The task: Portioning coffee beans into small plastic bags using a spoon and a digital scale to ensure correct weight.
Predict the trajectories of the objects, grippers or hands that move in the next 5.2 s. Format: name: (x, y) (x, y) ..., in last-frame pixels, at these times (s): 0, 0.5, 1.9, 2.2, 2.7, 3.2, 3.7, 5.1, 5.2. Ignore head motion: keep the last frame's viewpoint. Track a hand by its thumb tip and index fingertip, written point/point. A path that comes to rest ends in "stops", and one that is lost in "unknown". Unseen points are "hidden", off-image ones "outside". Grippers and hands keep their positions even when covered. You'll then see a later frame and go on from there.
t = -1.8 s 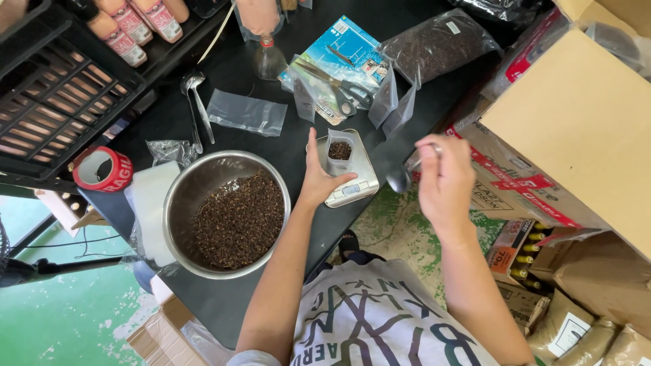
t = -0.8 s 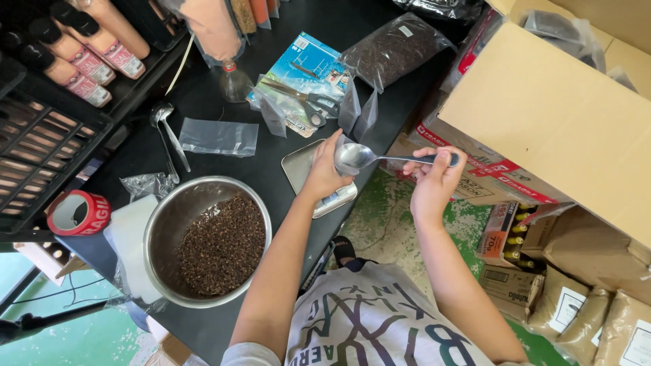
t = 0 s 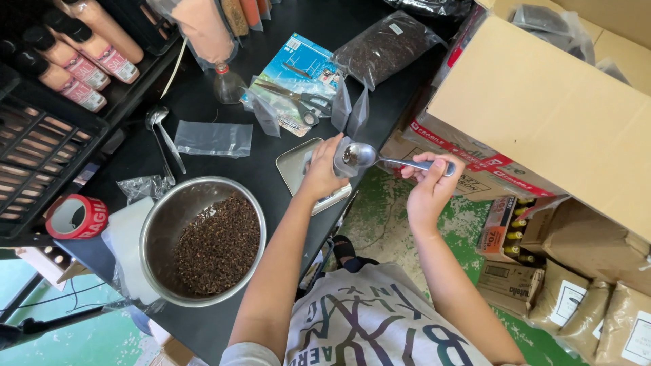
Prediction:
metal spoon: (395, 161) (351, 160) (261, 209) (211, 229) stops
small clear bag of coffee beans: (346, 159) (317, 151) hidden (312, 243) (283, 242) (287, 226) (311, 211) (525, 30) outside
pair of sealed small bean bags: (349, 108) (349, 108) (349, 108) (349, 108) (349, 108) (349, 108) (349, 108) outside outside
sealed small bean bag: (264, 114) (264, 114) (264, 114) (264, 114) (264, 114) (264, 114) (264, 114) outside outside
left hand: (348, 181)/(342, 136) (333, 169)/(304, 129) (330, 208)/(310, 168) (315, 243)/(311, 208) (278, 212)/(283, 225) (277, 195)/(283, 198) (296, 182)/(301, 182) outside outside
right hand: (445, 162)/(438, 158) (410, 154)/(403, 151) (283, 196)/(274, 198) (254, 225)/(249, 212) (258, 208)/(268, 217) (284, 201)/(301, 208) (332, 198)/(351, 210) (539, 6)/(524, 38) outside/(589, 1)

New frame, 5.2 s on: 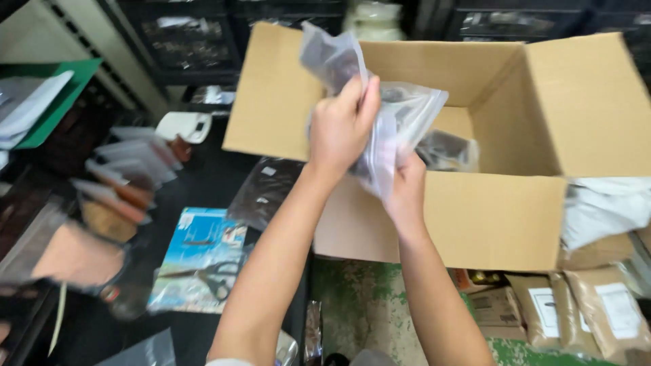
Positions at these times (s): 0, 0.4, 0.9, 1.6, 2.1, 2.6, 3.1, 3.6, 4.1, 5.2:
left hand: (376, 85)/(363, 107) (389, 126)/(382, 110) (156, 364)/(158, 362) outside outside outside outside outside outside outside
right hand: (378, 151)/(374, 155) (397, 175)/(406, 154) outside outside outside outside outside outside outside outside

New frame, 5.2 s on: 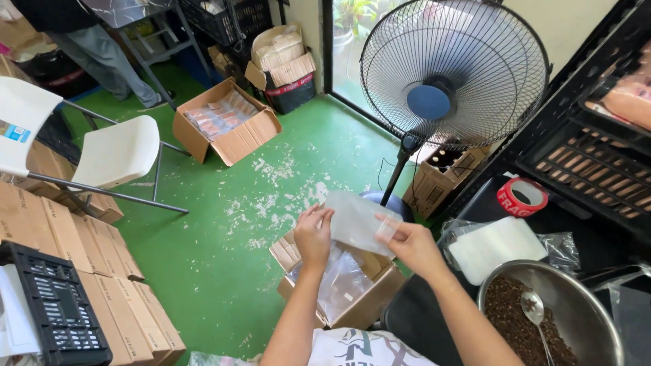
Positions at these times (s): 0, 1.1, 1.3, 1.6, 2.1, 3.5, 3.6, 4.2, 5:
metal spoon: (541, 330) (528, 333) (531, 333) (563, 330) (540, 314) (570, 317) (551, 314) (587, 327) (608, 321)
small clear plastic bag: (359, 223) (467, 312) (467, 315) (473, 307) (470, 295) (465, 285) (464, 285) (483, 275) (475, 278)
left hand: (334, 211)/(331, 211) (499, 281)/(476, 273) (493, 278)/(469, 279) (500, 265)/(474, 268) (498, 257)/(476, 262) (492, 295)/(488, 258) (491, 294)/(489, 257) (494, 298)/(505, 252) (493, 294)/(499, 253)
right hand: (378, 241)/(375, 219) outside outside (574, 353)/(572, 354) (567, 320)/(561, 317) (617, 346)/(612, 339) (593, 337)/(585, 329) outside outside/(647, 337)

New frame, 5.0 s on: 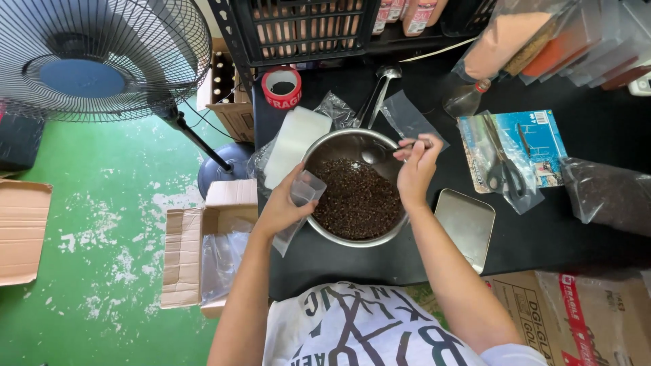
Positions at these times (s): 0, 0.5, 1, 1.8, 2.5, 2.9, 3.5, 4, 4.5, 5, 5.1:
metal spoon: (395, 150) (381, 177) (383, 152) (363, 179) (380, 156) (395, 164) (614, 245) (430, 192) (439, 176) (533, 228) (560, 247)
small clear plastic bag: (301, 203) (301, 202) (316, 190) (296, 204) (313, 190) (322, 187) (449, 201) (369, 197) (342, 178) (453, 195) (476, 206)
left hand: (320, 205)/(303, 163) (321, 206)/(304, 165) (329, 207)/(318, 157) (313, 199)/(295, 163) (326, 204)/(313, 156) (338, 198)/(328, 148) (457, 218)/(474, 173) (379, 217)/(382, 161) (348, 197)/(346, 142) (468, 205)/(474, 156) (488, 220)/(498, 176)
right hand: (424, 143)/(420, 138) (409, 158)/(405, 155) (425, 127)/(422, 121) (384, 166)/(380, 163) (424, 132)/(422, 125) (440, 161)/(428, 153) outside (478, 190)/(481, 181) (496, 180)/(500, 170) (580, 250)/(584, 243) (607, 271)/(612, 267)

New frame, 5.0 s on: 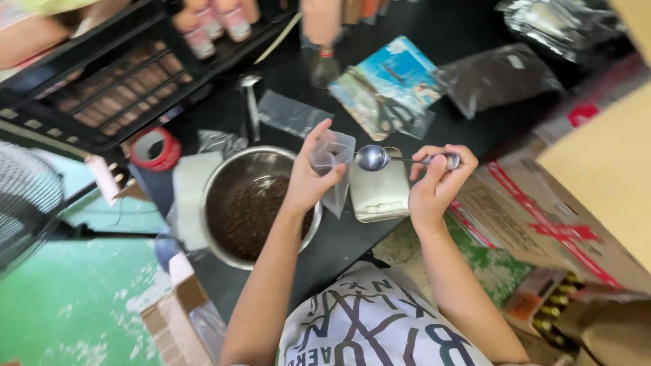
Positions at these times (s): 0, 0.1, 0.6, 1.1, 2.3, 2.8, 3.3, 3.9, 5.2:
metal spoon: (404, 159) (434, 161) (474, 167) (484, 162) (334, 197) (359, 185) (418, 171) (318, 210) (323, 209)
small clear plastic bag: (334, 166) (363, 161) (376, 163) stops
left hand: (348, 168)/(329, 123) (377, 168)/(363, 126) (393, 191)/(354, 132) (392, 191)/(355, 133) (289, 208)/(284, 195) (286, 216)/(282, 198) (288, 216)/(284, 201) (284, 212)/(282, 206) (282, 216)/(282, 210)
right hand: (445, 156)/(447, 148) (474, 161)/(478, 154) (522, 168)/(525, 162) (542, 170)/(551, 163) (375, 190)/(372, 185) (416, 185)/(417, 180) (446, 200)/(447, 197) (349, 205)/(344, 204) (358, 202)/(355, 197)

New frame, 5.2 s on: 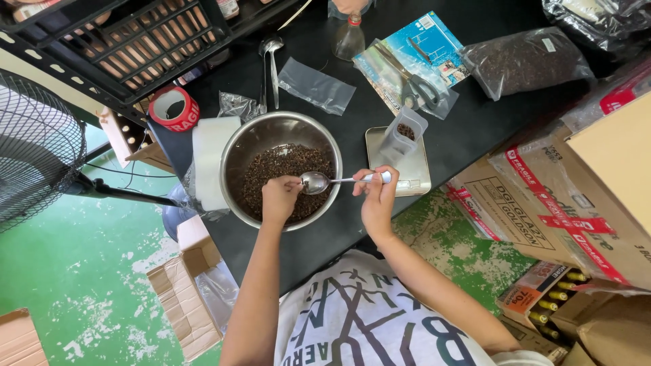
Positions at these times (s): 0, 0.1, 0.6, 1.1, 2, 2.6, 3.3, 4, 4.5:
metal spoon: (344, 180) (345, 179) (365, 167) (444, 142) (342, 174) (342, 175) (446, 147) (335, 182) (293, 179)
left hand: (299, 186)/(299, 180) (299, 186)/(297, 175) (290, 181)/(293, 172) (305, 178)/(307, 172) (295, 174)/(293, 169) (291, 182)/(293, 176) (299, 184)/(298, 178) (298, 193)/(302, 188) (307, 181)/(308, 177)
right hand: (380, 175)/(377, 170) (381, 173)/(380, 169) (418, 168)/(419, 162) (475, 174)/(476, 173) (381, 168)/(379, 164) (382, 170)/(380, 166) (506, 163)/(507, 162) (362, 188)/(357, 186) (386, 163)/(397, 145)

